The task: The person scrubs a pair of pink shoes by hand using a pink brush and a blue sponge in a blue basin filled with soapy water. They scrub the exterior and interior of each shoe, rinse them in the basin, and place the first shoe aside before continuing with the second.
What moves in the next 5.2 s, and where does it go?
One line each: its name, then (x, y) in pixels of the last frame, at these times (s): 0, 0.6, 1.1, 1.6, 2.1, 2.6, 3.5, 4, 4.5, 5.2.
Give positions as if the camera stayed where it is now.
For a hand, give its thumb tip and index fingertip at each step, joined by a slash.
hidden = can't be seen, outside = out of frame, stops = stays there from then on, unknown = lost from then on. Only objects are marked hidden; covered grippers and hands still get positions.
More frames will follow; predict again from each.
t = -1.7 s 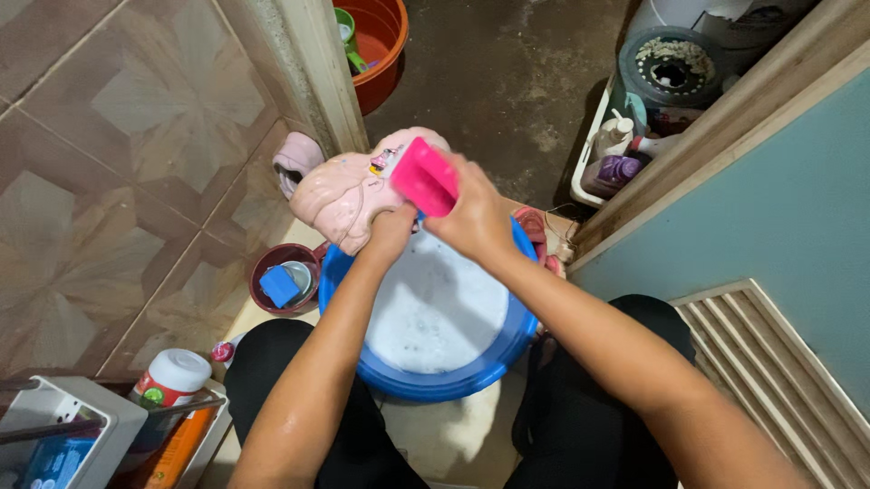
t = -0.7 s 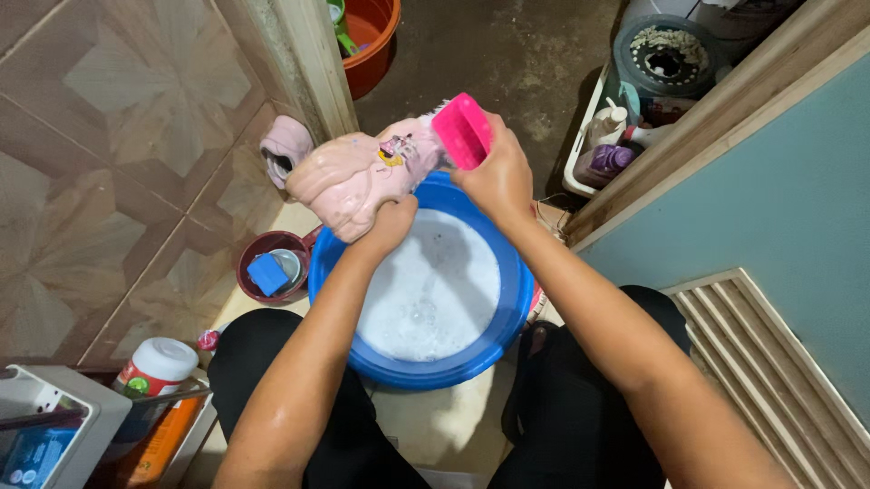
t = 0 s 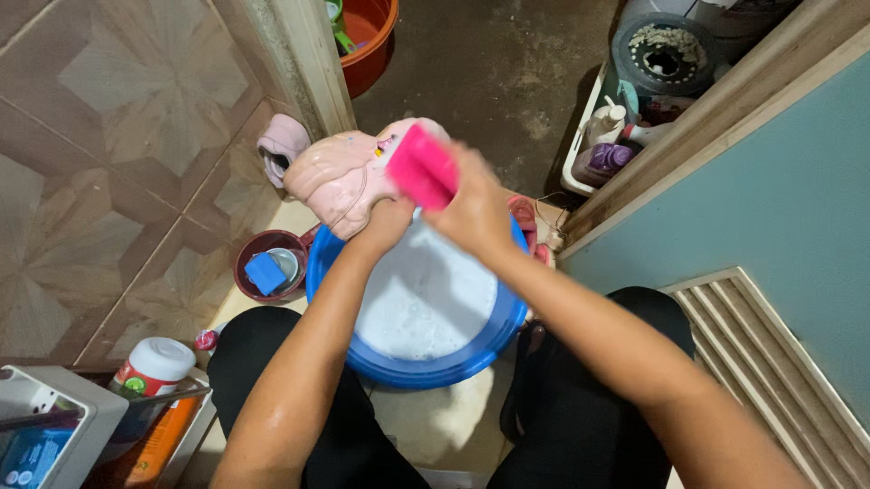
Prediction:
pink child's shoe: (356, 177) (363, 169) (364, 185) (379, 187) (376, 189) (366, 176) (370, 170) (390, 181) (384, 180) (386, 174)
pink scrub brush: (423, 167) (481, 150) (451, 134) (465, 125) (449, 135) (447, 148) (447, 191) (487, 135) (467, 140) (492, 132)
left hand: (409, 196)/(410, 214) (407, 196)/(410, 213) (425, 211)/(431, 218) (439, 224)/(437, 235) (445, 229)/(438, 236) (433, 217)/(432, 223) (422, 226)/(420, 231) (440, 232)/(435, 234) (440, 226)/(435, 227) (444, 190)/(439, 182)
right hand: (436, 191)/(453, 126) (466, 170)/(479, 124) (431, 160)/(468, 114) (430, 151)/(464, 119) (434, 145)/(461, 123) (416, 174)/(443, 138) (431, 190)/(446, 167) (453, 155)/(477, 140) (441, 163)/(475, 143) (469, 149)/(487, 131)

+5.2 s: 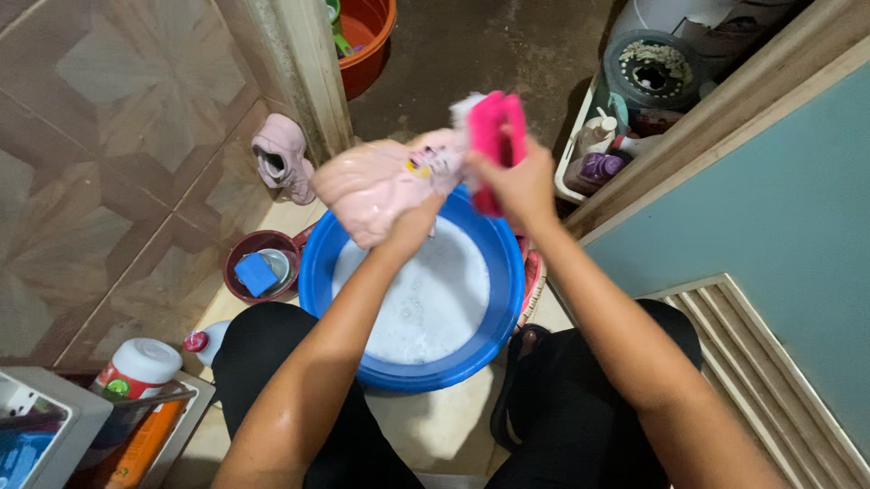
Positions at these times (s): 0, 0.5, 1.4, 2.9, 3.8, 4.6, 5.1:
pink child's shoe: (387, 181) (396, 190) (398, 196) (349, 148) (335, 163) (378, 143) (407, 155)
pink scrub brush: (495, 143) (489, 134) (490, 136) (461, 260) (403, 152) (455, 175) (446, 171)
left hand: (444, 197)/(439, 190) (440, 201)/(438, 188) (439, 209)/(441, 195) (331, 122)/(360, 119) (357, 149)/(377, 178) (332, 140)/(364, 127) (378, 152)/(410, 141)
right hand: (473, 158)/(489, 142) (455, 159)/(485, 146) (467, 157)/(492, 152) (447, 250)/(463, 254) (389, 149)/(413, 121) (463, 165)/(461, 168) (458, 146)/(462, 167)

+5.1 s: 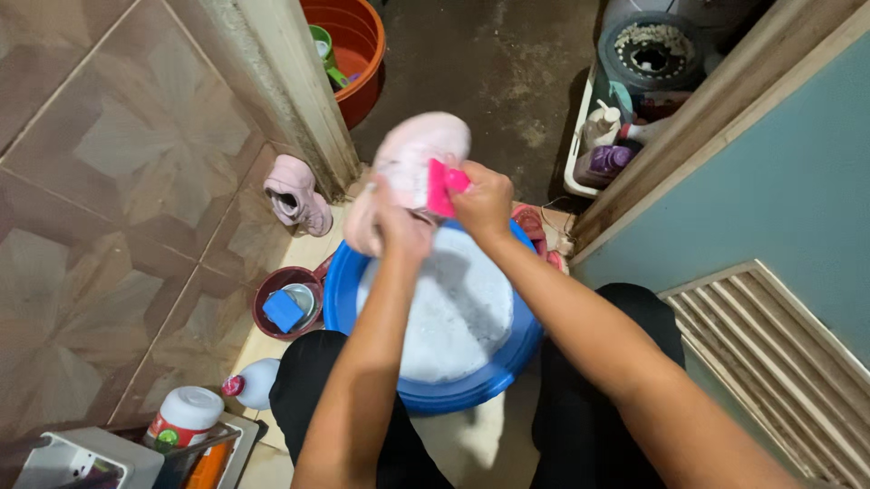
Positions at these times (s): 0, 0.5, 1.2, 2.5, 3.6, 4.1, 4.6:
pink child's shoe: (405, 174) (402, 174) (349, 164) (293, 216) (341, 184) (339, 176) (335, 164)
pink scrub brush: (444, 187) (436, 196) (452, 311) (514, 215) (411, 167) (423, 190) (427, 199)
left hand: (375, 176)/(406, 159) (360, 175)/(402, 156) (321, 163)/(355, 146) (275, 182)/(313, 160) (354, 173)/(374, 181) (351, 177)/(391, 168) (331, 166)/(360, 151)
right hand: (452, 161)/(459, 180) (447, 186)/(451, 178) (433, 304)/(444, 300) (422, 283)/(423, 254) (376, 190)/(393, 181) (413, 167)/(410, 184) (434, 149)/(420, 165)

